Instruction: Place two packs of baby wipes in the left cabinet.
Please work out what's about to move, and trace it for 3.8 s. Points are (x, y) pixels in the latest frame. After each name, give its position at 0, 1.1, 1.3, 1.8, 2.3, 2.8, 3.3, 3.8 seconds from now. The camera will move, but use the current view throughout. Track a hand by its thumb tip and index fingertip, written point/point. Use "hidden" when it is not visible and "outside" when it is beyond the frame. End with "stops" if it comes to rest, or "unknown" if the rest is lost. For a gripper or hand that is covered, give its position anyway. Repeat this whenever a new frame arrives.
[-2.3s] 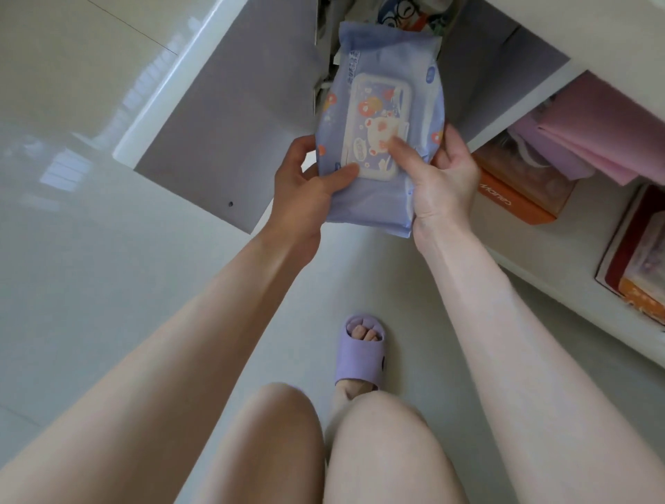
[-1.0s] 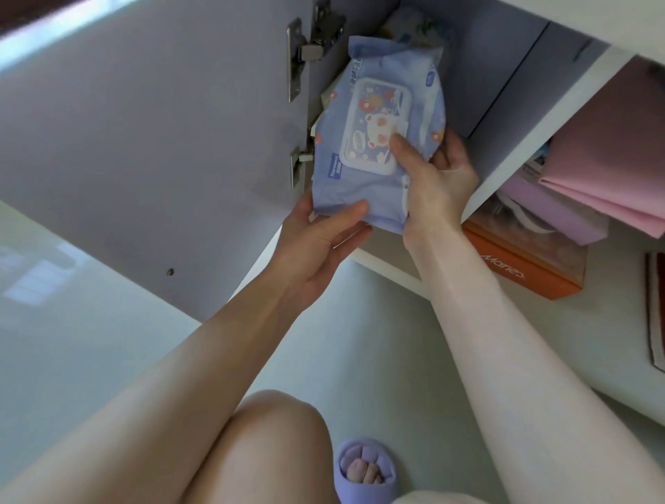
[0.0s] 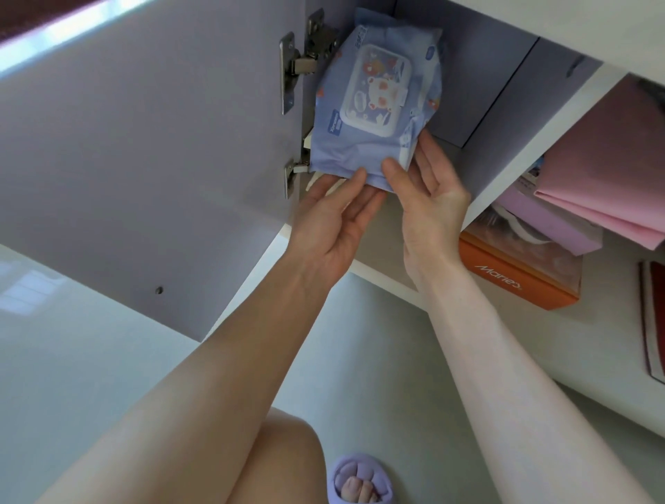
purple baby wipes pack: (376, 99) (387, 70) (388, 64) (392, 52) stops
white cabinet door with silver knob: (156, 151) (156, 151) (156, 151) (156, 151) (156, 151) (156, 151) (156, 151) (206, 171)
left hand: (366, 178)/(365, 159) (369, 143)/(364, 142) (373, 132)/(366, 131) (378, 119)/(370, 115) (368, 127)/(364, 125) (353, 208)/(344, 198) (281, 303)/(275, 291) (155, 341)/(133, 343)
right hand: (383, 170)/(410, 139) (387, 138)/(415, 106) (389, 129)/(416, 96) (392, 118)/(418, 86) (389, 123)/(413, 97) (377, 182)/(397, 161) (318, 253)/(329, 216) (212, 294)/(259, 221)

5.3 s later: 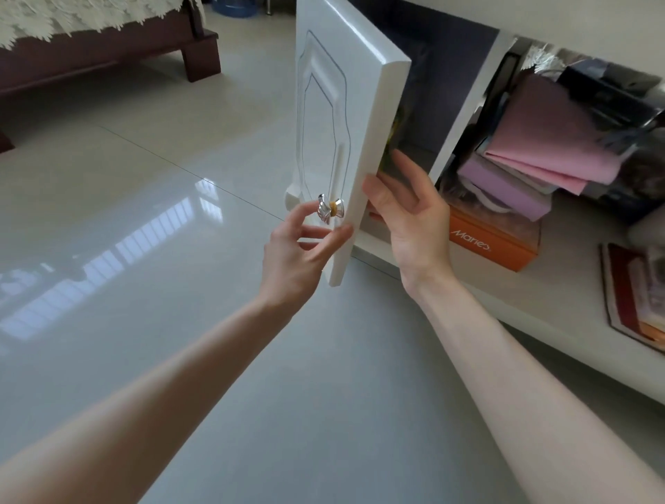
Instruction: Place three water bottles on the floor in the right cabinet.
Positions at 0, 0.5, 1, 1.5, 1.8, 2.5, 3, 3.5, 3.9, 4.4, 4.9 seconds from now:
white cabinet door with silver knob: (338, 130) (364, 130) (376, 124) (376, 120) (378, 118) (379, 117) (378, 118) (373, 93) (373, 93) hidden hidden
left hand: (351, 222)/(335, 205) (394, 205)/(383, 197) (424, 185)/(411, 185) (436, 172)/(420, 175) (440, 169)/(424, 171) (441, 167)/(425, 170) (435, 170)/(424, 167) (427, 151)/(408, 143) outside unknown
right hand: (364, 183)/(389, 153) (419, 170)/(415, 165) (443, 152)/(443, 152) (452, 142)/(454, 146) (457, 138)/(458, 142) (459, 127)/(465, 137) (459, 130)/(464, 139) (458, 119)/(462, 120) outside unknown

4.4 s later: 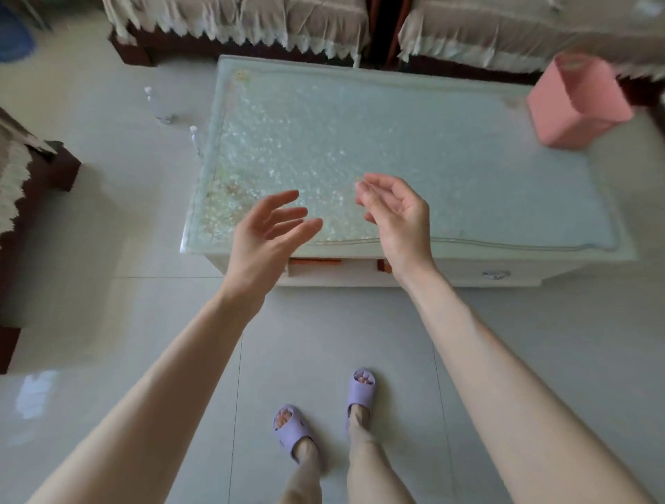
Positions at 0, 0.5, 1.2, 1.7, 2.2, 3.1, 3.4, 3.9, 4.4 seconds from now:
left hand: (319, 223)/(304, 194) (633, 205)/(606, 167) outside outside outside outside outside (659, 137)/(642, 138) (613, 169)/(597, 165)
right hand: (357, 188)/(363, 178) outside outside outside outside outside outside (661, 138)/(654, 141) (613, 165)/(608, 166)

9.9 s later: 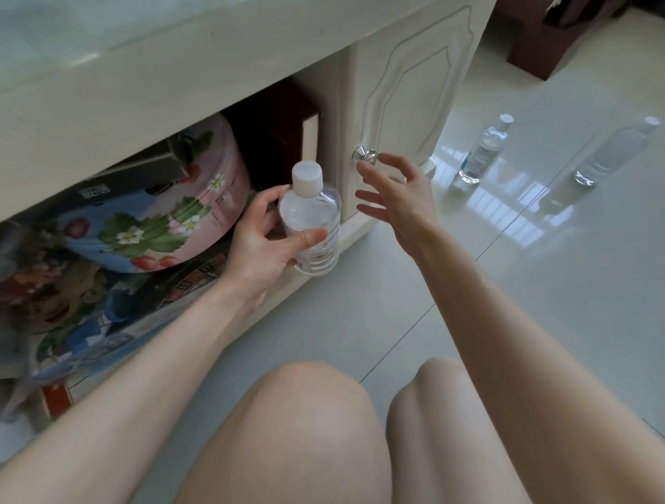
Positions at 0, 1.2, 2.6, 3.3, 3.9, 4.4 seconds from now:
clear water bottle with white cap: (311, 222) (448, 244) (510, 195) (498, 192) (469, 176) (421, 123)
white cabinet door with silver knob: (410, 88) (509, 123) (545, 107) (561, 106) stops
left hand: (323, 229)/(298, 190) (434, 250)/(408, 202) (497, 203)/(474, 161) (487, 193)/(454, 142) (471, 175)/(437, 129) (428, 130)/(393, 104)
right hand: (358, 163)/(373, 158) (493, 201)/(500, 212) (584, 166)/(610, 171) (496, 188)/(486, 183) (471, 171)/(452, 171) (425, 131)/(412, 137)

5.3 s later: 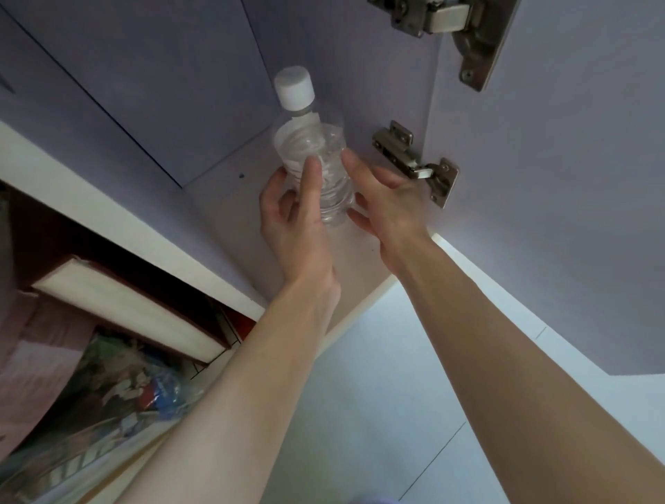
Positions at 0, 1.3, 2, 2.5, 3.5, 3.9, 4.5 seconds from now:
clear water bottle with white cap: (314, 156) (268, 104) (257, 143) (257, 143) hidden hidden hidden
left hand: (320, 164)/(302, 163) (269, 135)/(275, 136) (313, 212)/(323, 207) (555, 438)/(550, 374) unknown
right hand: (343, 155)/(346, 158) (288, 123)/(289, 126) (366, 199)/(366, 197) outside unknown

